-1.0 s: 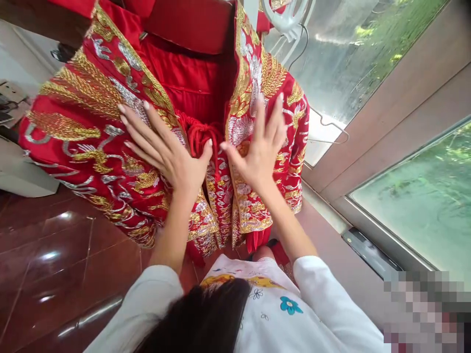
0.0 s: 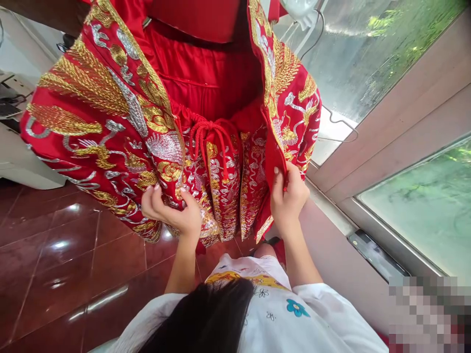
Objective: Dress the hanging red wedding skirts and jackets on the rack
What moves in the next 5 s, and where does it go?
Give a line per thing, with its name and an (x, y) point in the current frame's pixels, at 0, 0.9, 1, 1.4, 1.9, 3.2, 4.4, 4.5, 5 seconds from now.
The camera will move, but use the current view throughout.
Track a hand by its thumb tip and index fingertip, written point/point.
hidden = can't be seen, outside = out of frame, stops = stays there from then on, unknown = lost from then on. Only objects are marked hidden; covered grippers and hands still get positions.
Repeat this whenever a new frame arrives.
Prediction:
red jacket with gold and silver embroidery: (177, 149) (165, 148) (162, 154) (212, 145) (243, 139) (186, 145) (195, 150) (197, 150) (211, 143)
left hand: (187, 192)/(166, 184) (173, 202)/(152, 200) (170, 206)/(172, 203) (239, 174)/(243, 177) (246, 178)/(243, 176) outside (204, 223)/(206, 220) (217, 232)/(216, 229) (237, 231)/(237, 227)
right hand: (279, 172)/(274, 167) (273, 178)/(276, 166) (266, 179)/(267, 159) (249, 174)/(242, 145) (251, 183)/(245, 159) unknown

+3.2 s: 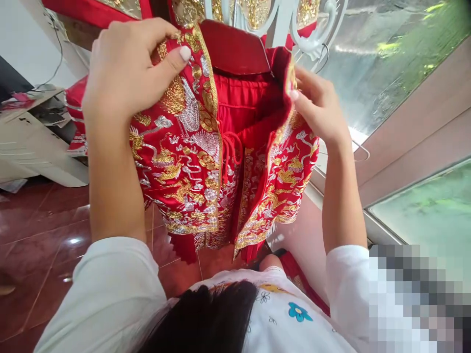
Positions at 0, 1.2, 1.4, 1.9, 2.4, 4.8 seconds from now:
red jacket with gold and silver embroidery: (210, 152) (211, 157) (212, 157) (225, 151) (227, 152) (229, 155)
left hand: (176, 46)/(161, 45) (214, 226)/(216, 224) (225, 236)/(225, 233) (245, 236)/(245, 233) (249, 239)/(250, 239) (250, 237)/(249, 239)

